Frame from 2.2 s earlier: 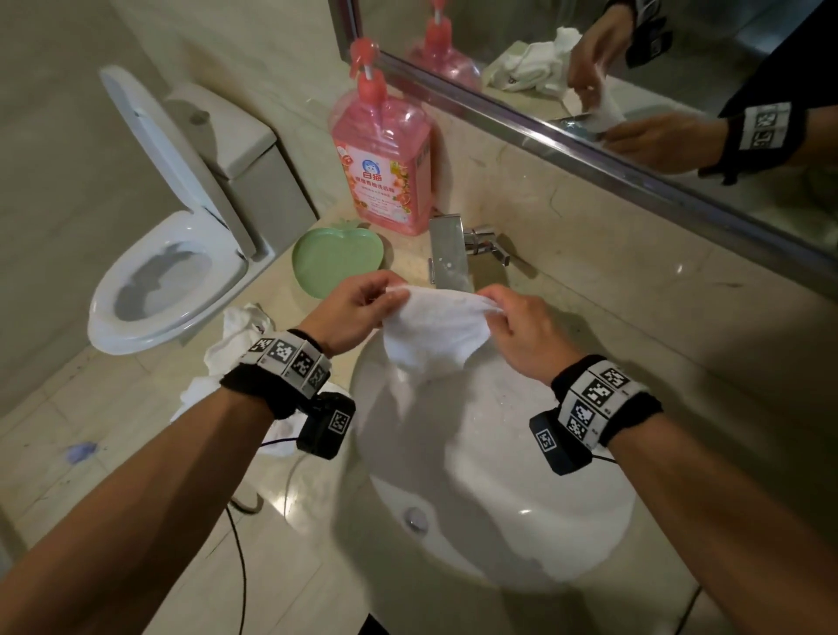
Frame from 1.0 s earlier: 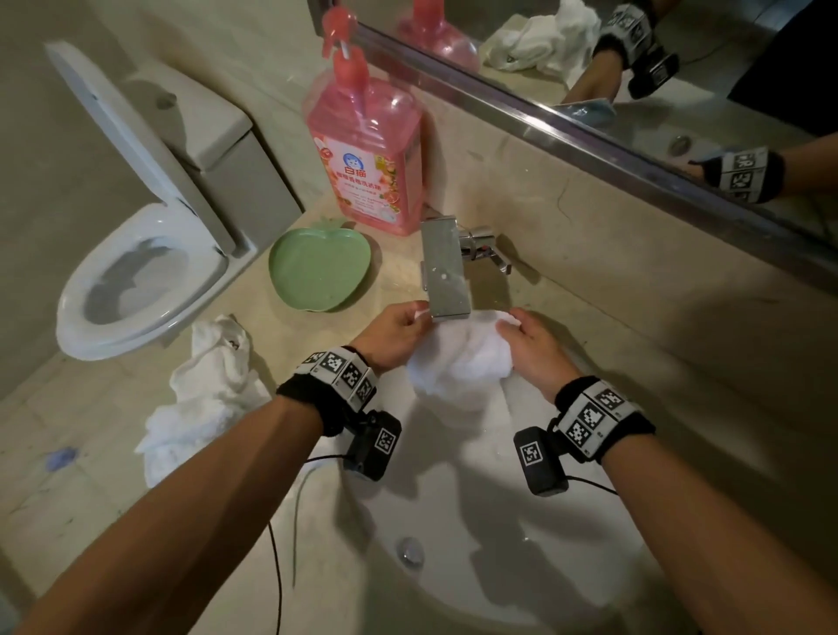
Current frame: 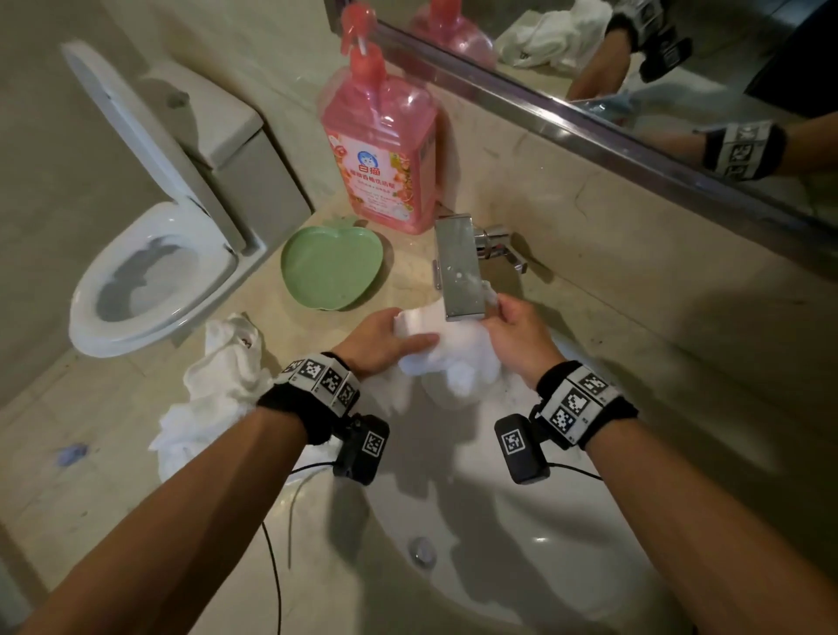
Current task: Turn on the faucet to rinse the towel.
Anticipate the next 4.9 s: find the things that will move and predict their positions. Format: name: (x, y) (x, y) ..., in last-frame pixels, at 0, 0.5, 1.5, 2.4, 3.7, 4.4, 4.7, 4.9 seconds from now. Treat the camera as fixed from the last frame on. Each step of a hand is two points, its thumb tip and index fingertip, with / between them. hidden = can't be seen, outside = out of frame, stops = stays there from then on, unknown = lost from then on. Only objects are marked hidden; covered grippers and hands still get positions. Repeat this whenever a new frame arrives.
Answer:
small white towel: (452, 347) (480, 344) (458, 377) (464, 351) (447, 355) (469, 343) (467, 361) (459, 351)
left hand: (433, 334)/(424, 330) (470, 323)/(475, 305) (426, 339)/(430, 336) (437, 322)/(431, 316) (448, 336)/(446, 338) (452, 358)/(448, 328) (438, 343)/(458, 314) (438, 352)/(435, 333)
right hand: (470, 303)/(463, 308) (500, 348)/(502, 324) (479, 361)/(495, 328) (489, 334)/(494, 309) (438, 365)/(437, 342) (473, 375)/(478, 321) (444, 387)/(445, 363) (446, 383)/(453, 354)

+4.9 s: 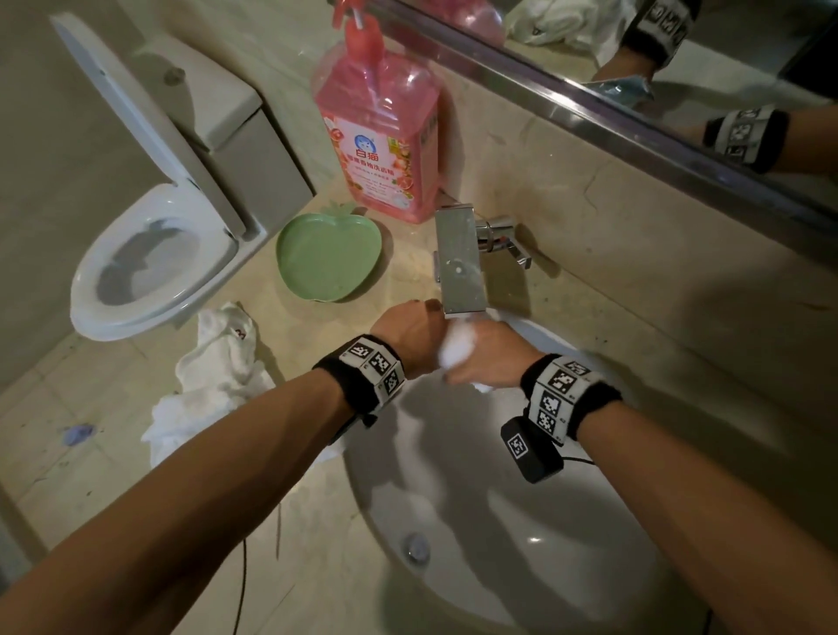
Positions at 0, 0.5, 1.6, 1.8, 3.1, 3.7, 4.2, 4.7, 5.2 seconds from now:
small white towel: (458, 347) (464, 342) (430, 346) (439, 344) (433, 349) (479, 334) (463, 342) (470, 344) (462, 339)
left hand: (437, 347)/(434, 328) (470, 351)/(479, 330) (433, 372)/(415, 323) (446, 367)/(431, 332) (438, 318)/(457, 330) (485, 361)/(478, 338) (441, 336)/(441, 320) (471, 341)/(464, 332) (448, 355)/(449, 318)
right hand: (443, 380)/(451, 350) (479, 352)/(469, 337) (441, 348)/(439, 337) (447, 346)/(445, 336) (431, 345)/(429, 320) (491, 342)/(483, 326) (450, 368)/(452, 348) (478, 357)/(476, 353) (459, 348)/(449, 308)

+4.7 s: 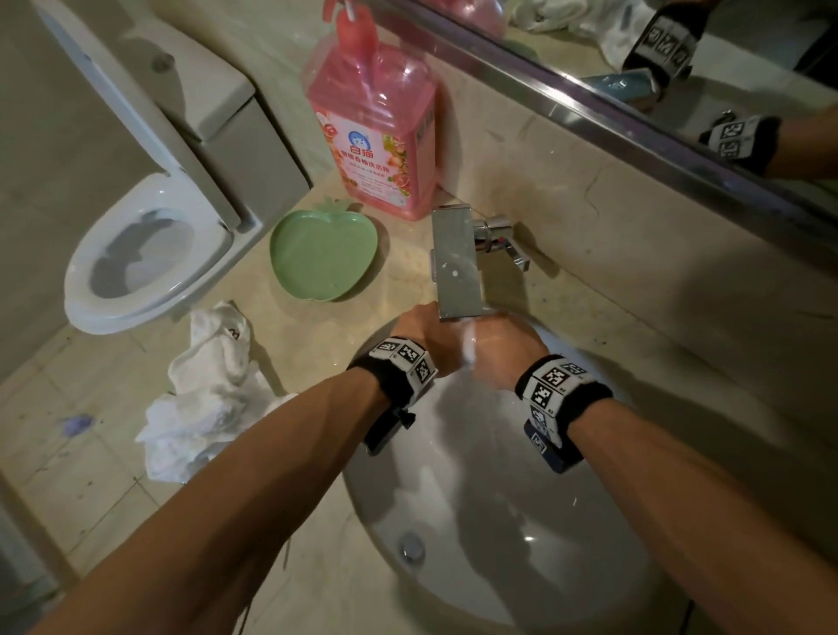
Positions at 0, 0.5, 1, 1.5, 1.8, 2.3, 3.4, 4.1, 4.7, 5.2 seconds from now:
small white towel: (467, 344) (459, 340) (443, 340) (448, 343) (465, 352) (446, 348) (453, 355) (466, 353) (472, 340) (458, 339)
left hand: (467, 342)/(461, 332) (444, 357)/(445, 318) (428, 354)/(412, 343) (455, 331)/(430, 327) (451, 328)/(436, 329) (438, 339)/(451, 323) (424, 341)/(415, 358) (439, 325)/(416, 326) (450, 336)/(438, 316) (432, 332)/(428, 306)
right hand: (475, 357)/(473, 353) (456, 350)/(445, 310) (443, 353)/(449, 312) (447, 350)/(466, 324) (459, 358)/(495, 364) (458, 350)/(452, 343) (475, 347)/(455, 310) (494, 364)/(489, 320) (506, 343)/(494, 328) (495, 330)/(490, 308)

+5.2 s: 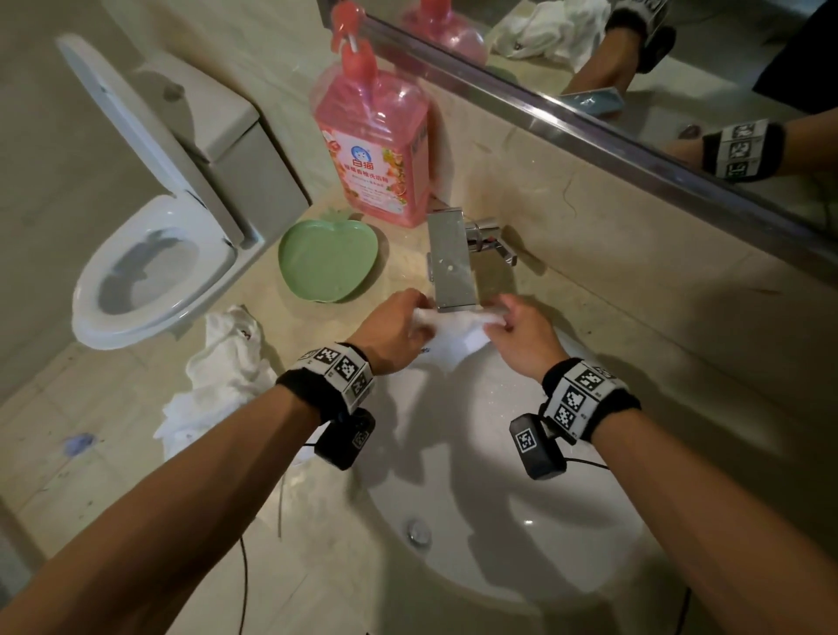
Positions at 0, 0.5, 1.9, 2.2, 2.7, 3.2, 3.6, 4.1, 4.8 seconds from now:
small white towel: (456, 333) (431, 341) (458, 341) (464, 336) (456, 333) (441, 330) (448, 336) (464, 344) (454, 336)
left hand: (431, 325)/(427, 303) (415, 326)/(397, 336) (451, 341)/(452, 328) (446, 325)/(442, 329) (451, 346)/(453, 322) (446, 348)/(438, 313) (453, 327)/(429, 330) (437, 303)/(419, 295) (442, 370)/(436, 311)
right hand: (490, 323)/(484, 304) (450, 334)/(455, 323) (443, 376)/(455, 340) (455, 352)/(469, 343) (460, 344)/(459, 321) (433, 348)/(440, 323) (455, 338)/(465, 317) (479, 338)/(487, 323) (453, 323)/(446, 312)

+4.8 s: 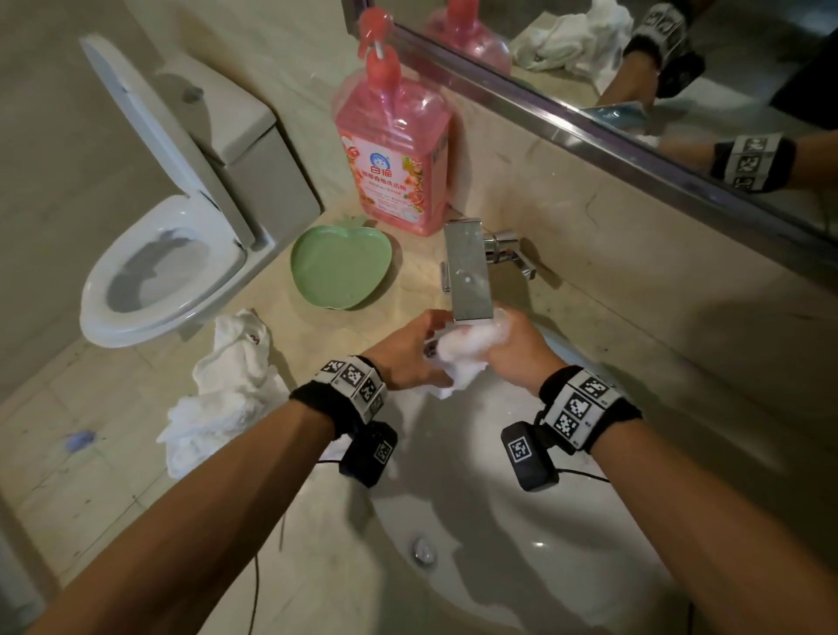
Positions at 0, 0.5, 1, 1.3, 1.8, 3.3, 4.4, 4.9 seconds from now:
small white towel: (466, 348) (485, 349) (474, 347) (476, 348) (469, 347) (436, 360) (456, 350) (477, 344)
left hand: (453, 384)/(449, 322) (456, 345)/(456, 333) (463, 334)/(458, 340) (479, 346)/(476, 330) (469, 362)/(469, 331) (396, 352)/(399, 337) (458, 391)/(445, 348) (466, 351)/(467, 332)
right hand: (466, 335)/(459, 324) (476, 380)/(487, 335) (474, 343)/(480, 349) (476, 358)/(474, 347) (475, 362)/(458, 338) (474, 346)/(458, 334) (463, 365)/(453, 334) (459, 372)/(466, 334)

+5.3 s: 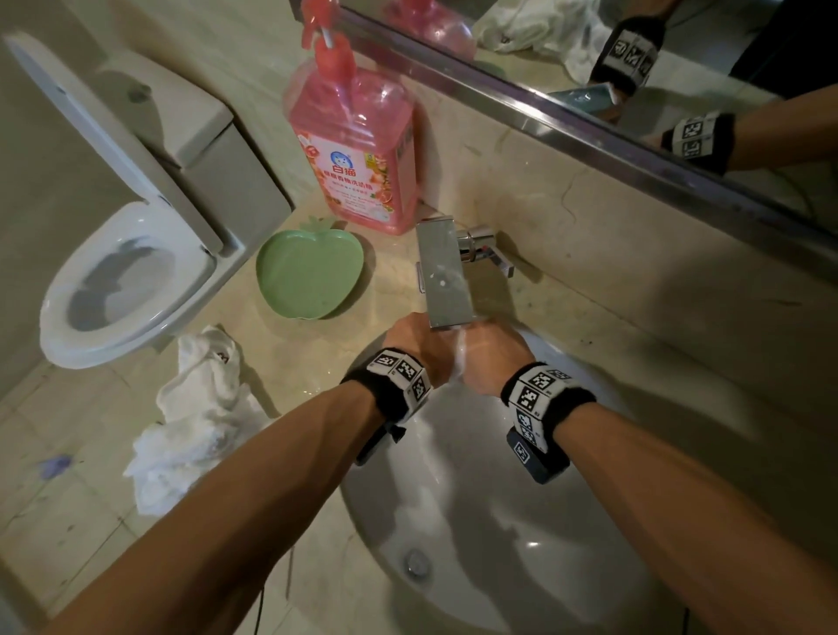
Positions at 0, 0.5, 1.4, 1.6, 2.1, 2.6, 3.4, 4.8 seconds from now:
small white towel: (460, 351) (449, 342) (455, 353) (449, 357) (429, 361) (451, 353) (456, 343) (424, 360)
left hand: (454, 339)/(448, 341) (439, 354)/(444, 307) (436, 364)/(424, 351) (431, 340)/(418, 349) (423, 334)/(425, 352) (450, 401)/(443, 357) (446, 355)/(451, 336) (428, 369)/(417, 335)
right hand: (464, 356)/(467, 365) (435, 366)/(437, 336) (469, 334)/(475, 328) (473, 348)/(482, 340) (411, 365)/(422, 335) (459, 369)/(453, 322) (450, 363)/(457, 326) (424, 363)/(430, 342)

